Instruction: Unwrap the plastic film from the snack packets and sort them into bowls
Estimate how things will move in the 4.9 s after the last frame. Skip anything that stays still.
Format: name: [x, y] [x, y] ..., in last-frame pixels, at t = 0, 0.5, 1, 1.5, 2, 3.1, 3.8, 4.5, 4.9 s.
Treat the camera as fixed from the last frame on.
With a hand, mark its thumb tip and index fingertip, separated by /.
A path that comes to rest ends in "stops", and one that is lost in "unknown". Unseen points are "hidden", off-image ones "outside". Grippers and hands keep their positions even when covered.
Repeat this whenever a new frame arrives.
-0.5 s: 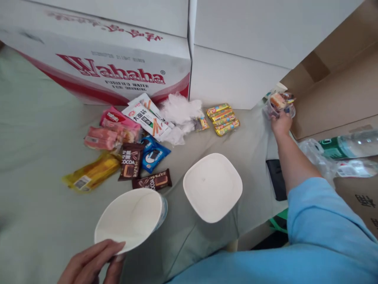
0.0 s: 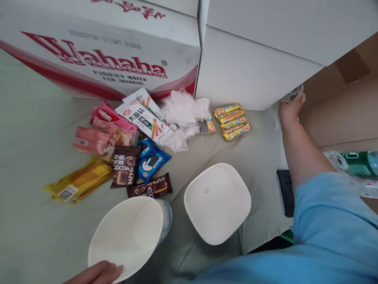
clear plastic bowl of snacks: [301, 100] [301, 91] stops
round paper bowl: hidden hidden outside [343, 141] hidden hidden hidden hidden hidden
white square plastic bowl: [217, 204] [217, 204] [217, 204] [217, 204] [217, 204] [273, 129] stops
clear plastic film sheet: [179, 138] [179, 138] [179, 138] [179, 138] [179, 138] [179, 138] [179, 138] [171, 208] [168, 218]

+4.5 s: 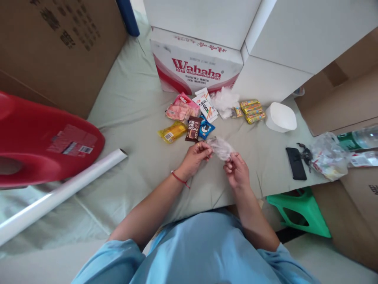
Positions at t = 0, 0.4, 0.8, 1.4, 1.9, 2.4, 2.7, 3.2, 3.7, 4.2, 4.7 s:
clear plastic film sheet: [221, 148] [219, 154] [224, 155] [218, 161] [225, 163] [231, 162] [220, 161] [241, 174] [230, 177] [230, 182] [239, 178]
left hand: [215, 150]/[209, 151] [212, 145]/[212, 146] [213, 154]/[212, 150] [211, 148]/[207, 150] [197, 135]/[200, 141] [200, 139]/[203, 144] [203, 140]/[204, 143] [221, 160]/[217, 162] [194, 180]/[192, 181] [204, 164]/[193, 150] [198, 158]/[194, 150]
right hand: [230, 154]/[231, 157] [230, 158]/[230, 160] [240, 152]/[238, 154] [243, 150]/[240, 151] [266, 148]/[268, 150] [206, 158]/[205, 159] [232, 155]/[232, 157] [267, 183]/[252, 187] [233, 166]/[231, 160] [235, 170]/[232, 166] [259, 171]/[257, 168]

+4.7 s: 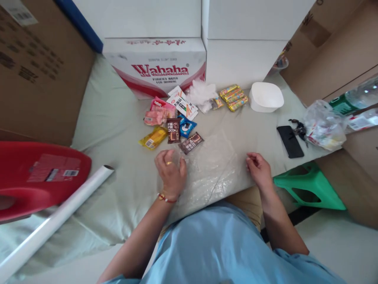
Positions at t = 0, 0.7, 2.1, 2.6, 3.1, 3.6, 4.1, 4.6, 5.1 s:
clear plastic film sheet: [210, 171] [184, 169] stops
brown cocoa snack packet: hidden hidden [188, 140] [205, 124] [205, 127] [226, 129] [226, 126] [217, 119] [233, 185]
brown cocoa snack packet: [191, 143] [191, 143] [191, 143] [191, 143] [200, 128] [226, 129] [226, 127] [216, 121] [233, 187]
blue cookie packet: [187, 127] [187, 127] [187, 127] [187, 127] [195, 118] [200, 116] stops
left hand: [181, 158]/[176, 151] [190, 164]/[188, 150] [195, 171]/[195, 160] [193, 169]/[192, 155] [194, 169]/[191, 155] [193, 169]/[191, 156] [193, 169]/[191, 156] [195, 169]/[186, 152] [190, 165]/[183, 151]
right hand: [247, 157]/[247, 155] [244, 160]/[246, 151] [197, 147]/[186, 136] [208, 128]/[205, 125] [208, 133]/[208, 129] unknown

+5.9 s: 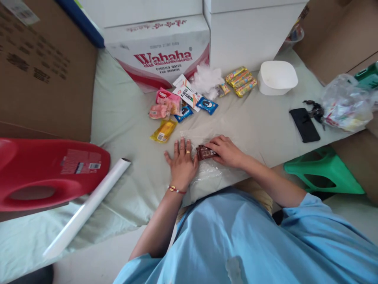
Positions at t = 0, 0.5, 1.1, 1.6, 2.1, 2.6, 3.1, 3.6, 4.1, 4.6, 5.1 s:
clear plastic film sheet: [210, 170] [210, 170] [203, 168] [195, 162] [202, 166] [202, 166] [206, 158] [203, 144] [201, 144] [199, 150] [199, 151]
left hand: [196, 154]/[190, 140] [191, 156]/[187, 145] [180, 144]/[178, 144] [160, 137]/[162, 140] [186, 164]/[185, 150] [179, 179]/[187, 168] [182, 173]/[182, 173] [152, 174]/[151, 170] [204, 156]/[208, 148] [180, 157]/[177, 148] [174, 155]/[177, 161]
right hand: [213, 157]/[204, 145] [211, 159]/[207, 146] [210, 159]/[204, 147] [210, 159]/[204, 147] [209, 159]/[203, 146] [222, 161]/[215, 144] [232, 149]/[229, 149] [218, 124]/[217, 122] [197, 133]/[198, 133] [211, 154]/[200, 158] [212, 154]/[201, 152]

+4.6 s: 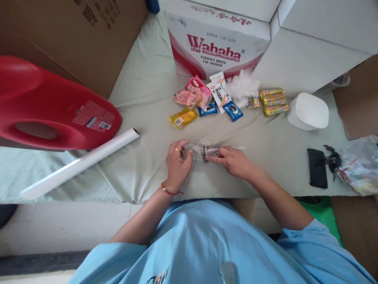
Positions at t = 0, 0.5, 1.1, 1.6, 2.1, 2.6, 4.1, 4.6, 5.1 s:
clear plastic film sheet: [210, 152] [210, 153] [213, 153] [225, 152] [225, 152] [214, 149] [234, 141] [258, 114] [258, 115]
brown cocoa snack packet: [213, 153] [213, 153] [215, 153] [219, 151] [219, 152] [214, 149] [234, 141] [258, 114] [258, 115]
left hand: [189, 151]/[190, 141] [185, 147]/[185, 154] [191, 155]/[189, 156] [216, 165]/[225, 153] [216, 165]/[225, 152] [217, 165]/[224, 157] [224, 152]/[225, 145] [223, 155]/[223, 150] [220, 155]/[222, 150]
right hand: [218, 160]/[206, 159] [219, 160]/[210, 154] [223, 165]/[217, 157] [232, 170]/[226, 165] [235, 149]/[239, 145] [224, 147]/[221, 148] [238, 140]/[236, 136] [261, 110]/[261, 116] [245, 107]/[245, 109]

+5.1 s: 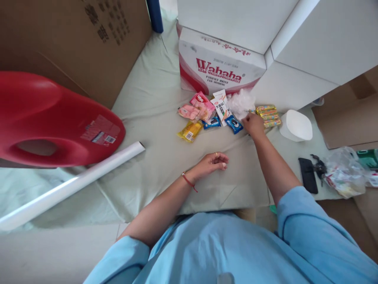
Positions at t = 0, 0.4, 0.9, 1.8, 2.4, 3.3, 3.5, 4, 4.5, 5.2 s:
clear plastic film sheet: [243, 113] [238, 157] [236, 161] [234, 161] [237, 158] [232, 159] [232, 160] [232, 162] [231, 173] [227, 184]
left hand: [229, 166]/[228, 161] [222, 152]/[225, 147] [227, 162]/[221, 159] [233, 170]/[230, 171] [210, 152]/[208, 151] [216, 151]/[211, 147] [221, 144]/[213, 149] [211, 147]/[205, 153] [198, 148]/[196, 148] [221, 189]/[221, 172]
right hand: [244, 120]/[245, 122] [249, 159]/[249, 156] [250, 157]/[251, 161] [241, 157]/[241, 163] [275, 167]/[275, 170] [243, 163]/[240, 164] [247, 165]/[243, 164] [254, 163]/[249, 162] [246, 206]/[240, 207] [241, 185]/[237, 186]

